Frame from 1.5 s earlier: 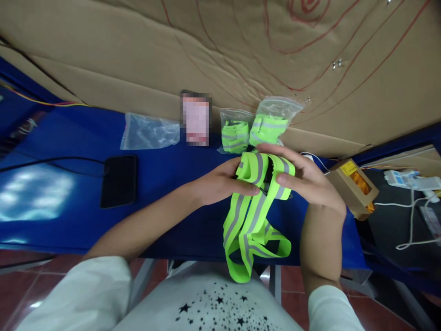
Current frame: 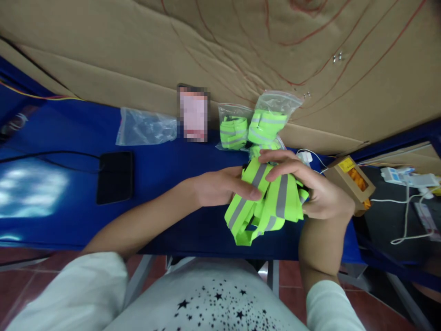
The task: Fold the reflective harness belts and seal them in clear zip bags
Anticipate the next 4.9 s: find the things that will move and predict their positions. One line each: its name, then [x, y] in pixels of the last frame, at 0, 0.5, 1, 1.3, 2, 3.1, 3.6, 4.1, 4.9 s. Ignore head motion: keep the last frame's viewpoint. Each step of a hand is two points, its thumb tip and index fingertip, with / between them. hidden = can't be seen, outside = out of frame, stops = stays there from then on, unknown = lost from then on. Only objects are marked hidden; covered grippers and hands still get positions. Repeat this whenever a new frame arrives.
neon reflective harness belt: [265, 196] [260, 172] [259, 173] [268, 177] [254, 173] [260, 169] [264, 179] [256, 178] [254, 175]
left hand: [263, 197]/[279, 190] [258, 186]/[264, 147] [257, 183]/[258, 147] [268, 198]/[278, 186] [244, 184]/[260, 142] [262, 189]/[274, 179] [270, 201]/[278, 187] [268, 192]/[271, 174] [254, 191]/[264, 169]
right hand: [278, 215]/[265, 185] [252, 182]/[251, 129] [256, 180]/[251, 157] [265, 188]/[257, 156] [266, 187]/[263, 127] [263, 157]/[260, 144] [263, 181]/[267, 147] [262, 181]/[250, 160] [269, 181]/[265, 133]

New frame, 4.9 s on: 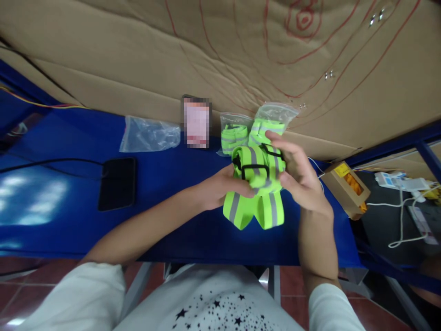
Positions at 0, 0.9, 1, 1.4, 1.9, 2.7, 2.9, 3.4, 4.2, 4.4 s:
neon reflective harness belt: [256, 180] [260, 176] [261, 174] [252, 169] [255, 166] [260, 196] [257, 200] [258, 204] [234, 248] [238, 233]
clear zip bag: [150, 134] [150, 134] [150, 134] [150, 134] [150, 134] [153, 134] [152, 134] [181, 191] [211, 223] [214, 213]
left hand: [257, 195]/[265, 175] [250, 185]/[257, 158] [249, 179]/[255, 160] [240, 153]/[257, 148] [259, 182]/[257, 148] [174, 149]/[156, 127] [143, 144]/[128, 143] [198, 203]/[198, 199] [193, 210]/[198, 204] [200, 224]/[201, 211]
right hand: [270, 186]/[266, 142] [258, 179]/[260, 152] [257, 176]/[260, 150] [259, 180]/[248, 162] [265, 171]/[273, 130] [256, 201]/[262, 184] [255, 202]/[259, 187] [258, 203]/[260, 189] [240, 257]/[230, 230] [238, 240]/[233, 219]

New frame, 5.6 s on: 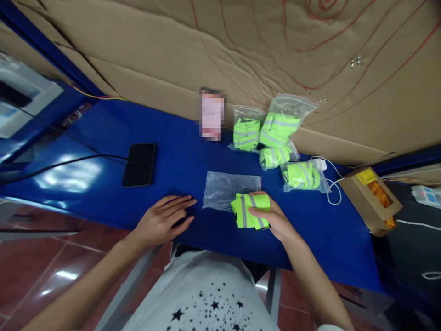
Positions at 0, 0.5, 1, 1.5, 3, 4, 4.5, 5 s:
neon reflective harness belt: [252, 211] [252, 211] [285, 191] [270, 208] [261, 225] [246, 216] [227, 206] [231, 201]
clear zip bag: [231, 190] [231, 190] [229, 197] [231, 195] [235, 206] [227, 204] [214, 204] [231, 197]
left hand: [192, 217]/[194, 216] [211, 208]/[219, 187] [254, 215]/[262, 180] [254, 223]/[268, 192] [262, 230]/[268, 201] [264, 225]/[263, 206] [244, 211]/[261, 189] [239, 187]/[241, 172]
right hand: [250, 211]/[251, 197] [249, 212]/[251, 197] [289, 189]/[285, 180] [270, 201]/[269, 190] [254, 245]/[263, 232] [259, 229]/[248, 222] [237, 221]/[231, 201] [253, 191]/[252, 178]

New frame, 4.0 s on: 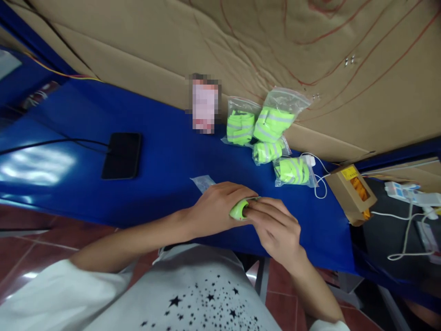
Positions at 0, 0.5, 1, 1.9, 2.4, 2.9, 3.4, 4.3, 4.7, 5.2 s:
neon reflective harness belt: [240, 210] [221, 199] [223, 195] [221, 203] [222, 199] [221, 200] [220, 200] [221, 206] stops
clear zip bag: [220, 198] [207, 198] [224, 191] [222, 198] [222, 193] [221, 194] [221, 195] [222, 200] stops
left hand: [257, 218]/[257, 200] [238, 204]/[256, 183] [233, 181]/[234, 166] [230, 170]/[235, 175] [224, 158]/[235, 168] [226, 160]/[236, 168] [225, 160]/[234, 167] [230, 168]/[240, 172] [232, 172]/[236, 176] [234, 176]/[236, 178]
right hand: [252, 221]/[242, 215] [230, 214]/[224, 195] [247, 186]/[245, 172] [251, 183]/[251, 183] [252, 179]/[253, 184] [250, 180]/[252, 185] [250, 183]/[253, 186] [248, 183]/[249, 186] stops

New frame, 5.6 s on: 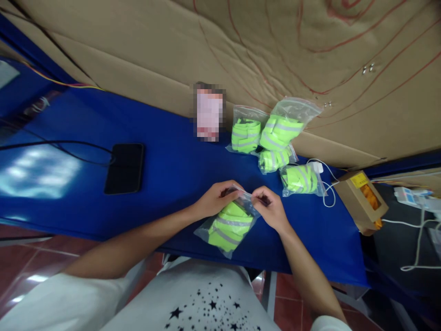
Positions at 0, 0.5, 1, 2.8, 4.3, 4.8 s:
neon reflective harness belt: [229, 227] [230, 232] [229, 232] hidden [140, 129] [140, 129]
clear zip bag: [229, 222] [230, 228] [229, 227] hidden [140, 126] [140, 126]
right hand: [252, 198]/[253, 201] [250, 201]/[251, 203] [248, 203]/[249, 204] [267, 188]/[259, 186] [228, 176]/[229, 172] [229, 176]/[229, 173]

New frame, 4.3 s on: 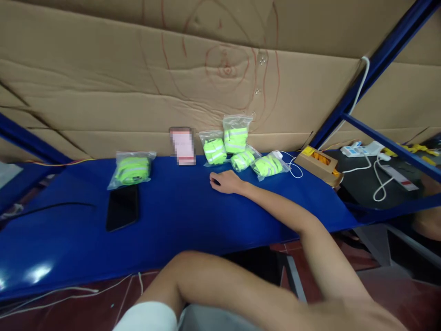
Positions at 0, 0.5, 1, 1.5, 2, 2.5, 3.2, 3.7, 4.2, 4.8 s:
small bagged reflective harness: [243, 160] [243, 160] [243, 160] [243, 160] [243, 160] [242, 164] [215, 170] [223, 171] [221, 174] [222, 175]
right hand: [212, 183]/[212, 181] [212, 182]/[212, 182] [212, 182]/[213, 182] [212, 182]/[213, 181] [229, 162]/[230, 150] [237, 170]/[237, 156] [232, 180]/[230, 165] [224, 191]/[225, 188] [224, 188]/[224, 191] [231, 185]/[232, 187]

